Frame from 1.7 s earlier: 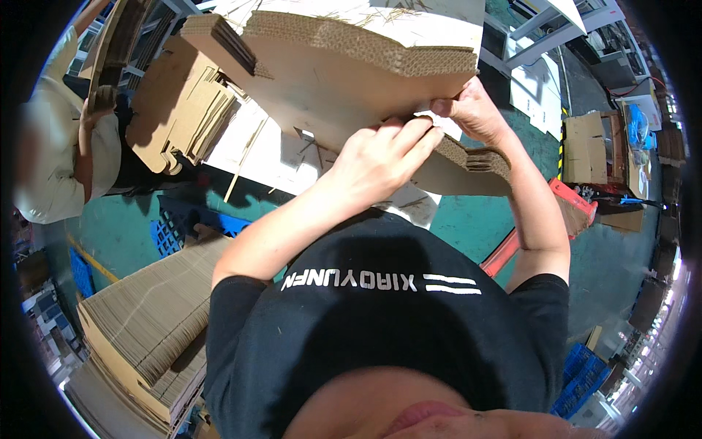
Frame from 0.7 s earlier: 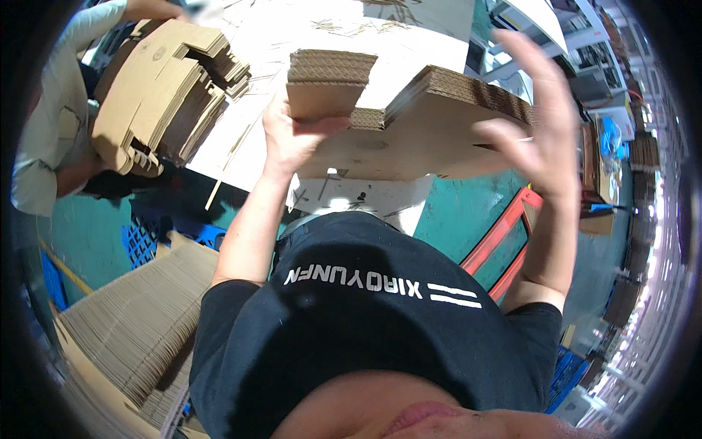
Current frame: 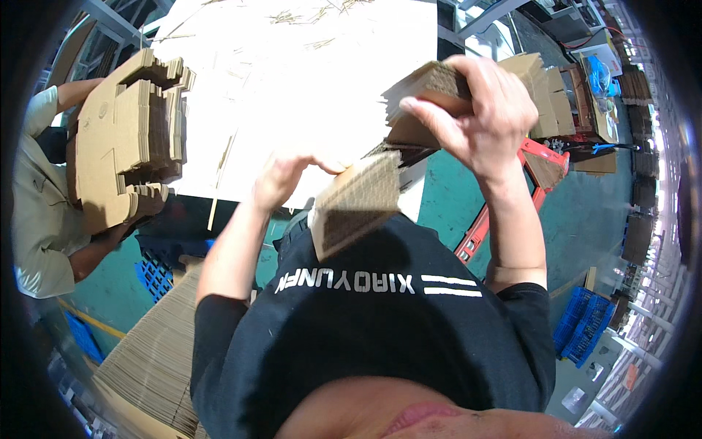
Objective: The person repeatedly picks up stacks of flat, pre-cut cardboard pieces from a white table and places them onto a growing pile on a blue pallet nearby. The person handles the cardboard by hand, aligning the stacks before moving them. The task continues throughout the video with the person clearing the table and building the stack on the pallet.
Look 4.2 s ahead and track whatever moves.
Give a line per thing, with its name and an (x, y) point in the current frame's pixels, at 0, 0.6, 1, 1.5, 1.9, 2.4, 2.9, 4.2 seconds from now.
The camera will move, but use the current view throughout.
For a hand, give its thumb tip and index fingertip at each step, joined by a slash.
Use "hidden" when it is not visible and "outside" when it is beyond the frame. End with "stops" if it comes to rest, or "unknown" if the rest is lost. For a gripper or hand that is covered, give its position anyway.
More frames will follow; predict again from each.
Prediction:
small stack of die-cut cardboard blanks: (397, 148) (440, 161) (442, 159) (441, 158) (427, 155) (417, 147) (408, 150) (374, 108)
left hand: (315, 166)/(339, 158) (408, 123)/(419, 129) (400, 125)/(407, 102) (375, 105)/(380, 107) (403, 149)/(410, 125) (361, 101)/(368, 103) (393, 130)/(391, 134) (368, 96)/(365, 91)
right hand: (410, 103)/(451, 73) (446, 155)/(490, 120) (445, 161)/(489, 124) (443, 157)/(485, 119) (437, 116)/(474, 88) (435, 99)/(472, 78) (429, 93)/(465, 71) (388, 49)/(433, 36)

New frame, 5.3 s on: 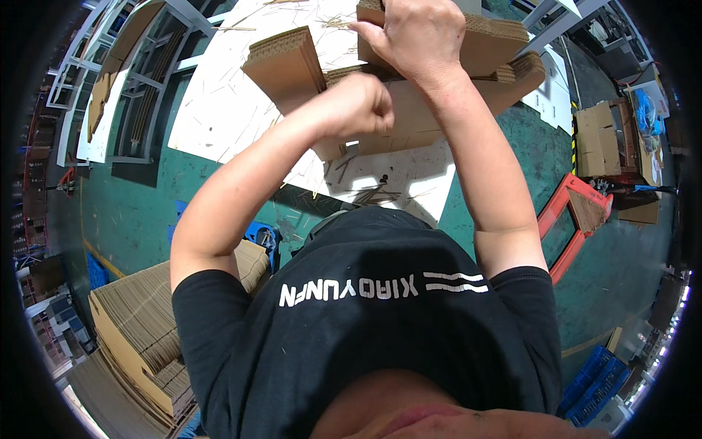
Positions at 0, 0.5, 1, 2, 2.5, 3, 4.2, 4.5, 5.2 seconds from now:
small stack of die-cut cardboard blanks: (404, 104) (396, 100) (379, 95) (215, 100) stops
left hand: (381, 125)/(381, 120) (371, 101)/(371, 93) (360, 194)/(354, 191) (308, 280)/(307, 281) (301, 319)/(299, 320) (184, 410)/(179, 410) outside outside/(130, 437) outside
right hand: (357, 24)/outside (365, 22)/outside (383, 35)/outside (281, 83)/(296, 82) (292, 139)/(293, 140) (124, 273)/(121, 259) (118, 424)/(114, 411) unknown

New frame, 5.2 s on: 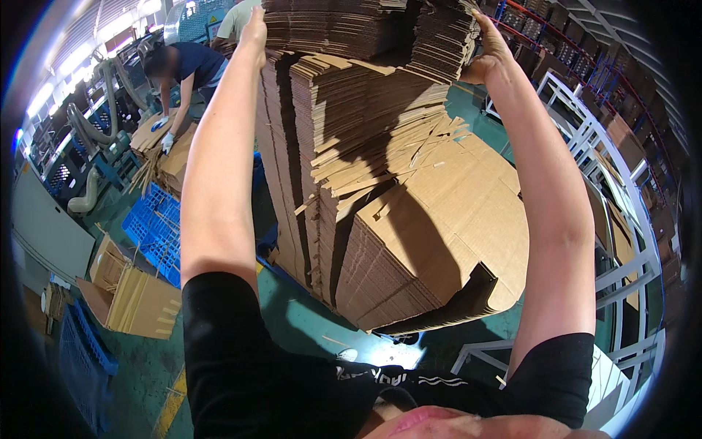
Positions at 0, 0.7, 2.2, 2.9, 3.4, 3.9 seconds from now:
thick stack of die-cut cardboard blanks: (367, 31) (430, 97) (464, 187) (541, 365) outside outside
left hand: (253, 6)/(258, 15) (231, 113)/(261, 100) (341, 155)/(351, 154) (421, 341)/(418, 337) (466, 424)/(458, 424) outside
right hand: (472, 8)/(444, 18) (612, 114)/(583, 103) (596, 296)/(583, 280) unknown

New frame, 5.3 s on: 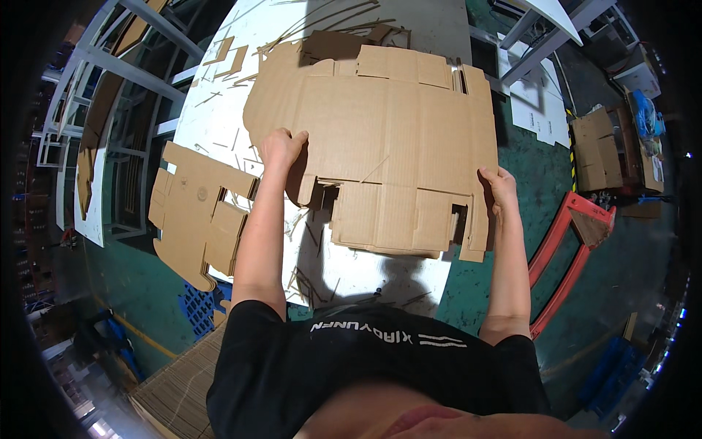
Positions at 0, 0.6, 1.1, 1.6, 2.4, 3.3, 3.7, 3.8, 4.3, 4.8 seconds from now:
small stack of die-cut cardboard blanks: (384, 148) (405, 204) (377, 260) (359, 279) (316, 364) (324, 361) (319, 355) (319, 350) (305, 358) (332, 348)
left hand: (307, 135)/(289, 143) (296, 248)/(277, 220) (279, 294)/(250, 260) (254, 317)/(213, 286) (255, 320)/(234, 302) (293, 325)/(288, 319) (301, 316)/(297, 317) (310, 317)/(306, 317) (298, 339)/(288, 340) (328, 336)/(297, 307)
right hand: (481, 169)/(482, 163) (494, 263)/(511, 240) (480, 278)/(495, 256) (472, 246)/(478, 222) (303, 357)/(275, 356) (300, 367)/(307, 362) (299, 372)/(308, 365) (304, 370)/(311, 364) (307, 371)/(311, 358) (321, 395)/(306, 417)

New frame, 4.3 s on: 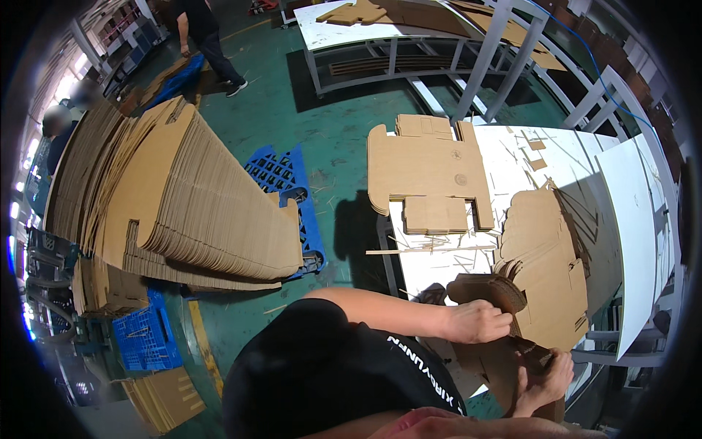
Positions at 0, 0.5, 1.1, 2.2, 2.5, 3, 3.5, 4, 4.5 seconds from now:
small stack of die-cut cardboard blanks: (502, 351) (507, 361) (541, 364) (523, 367) (514, 366) (518, 365) (507, 343) (508, 315) (513, 329)
left hand: (490, 337)/(490, 331) (517, 352)/(548, 324) (532, 300)/(555, 268) (549, 370)/(574, 360) (544, 375)/(571, 363) (544, 377)/(572, 365) (561, 375)/(593, 361) (422, 324)/(457, 323) (528, 341)/(543, 351)
right hand: (521, 358)/(554, 349) (544, 372)/(573, 367) (547, 401)/(562, 401) (519, 360)/(511, 358) (523, 353)/(519, 348) (519, 352)/(515, 345) (486, 390)/(493, 387) (526, 357)/(521, 350) (518, 366)/(513, 355)

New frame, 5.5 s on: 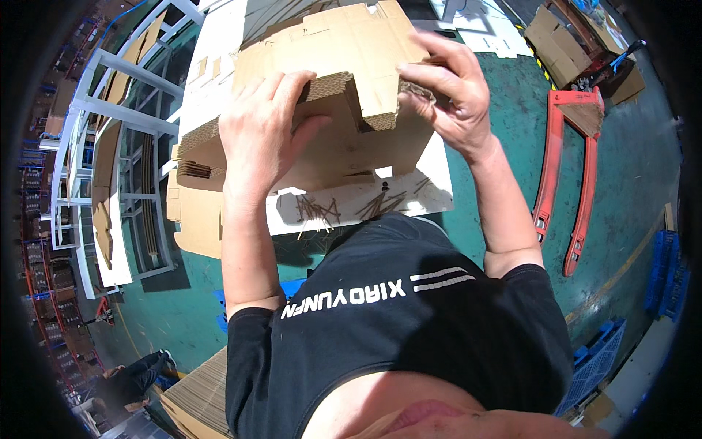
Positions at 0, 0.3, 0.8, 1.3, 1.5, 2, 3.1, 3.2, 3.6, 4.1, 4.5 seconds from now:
small stack of die-cut cardboard blanks: (329, 137) (326, 138) (334, 138) (326, 142) (322, 158) (322, 169) (303, 184) (303, 184) (287, 182) (255, 196) (267, 199)
small cardboard offcut strip: (415, 90) (384, 64) (480, 32) hidden hidden hidden hidden hidden hidden hidden hidden
left hand: (320, 117)/(310, 77) (320, 116)/(309, 76) (324, 124)/(314, 82) (322, 97)/(285, 80) (316, 103)/(282, 87) (317, 114)/(287, 97) (319, 141)/(285, 135) (324, 143)/(290, 143) (334, 129)/(310, 133) (353, 137)/(347, 111) (209, 221)/(228, 213)
right hand: (401, 100)/(412, 58) (399, 75)/(406, 69) (483, 40)/(478, 33) (408, 159)/(400, 123) (438, 192)/(394, 156) (348, 175)/(347, 162) (358, 173)/(331, 134) (356, 155)/(336, 128) (404, 77)/(383, 73) (232, 167)/(218, 152) (229, 173)/(231, 145)

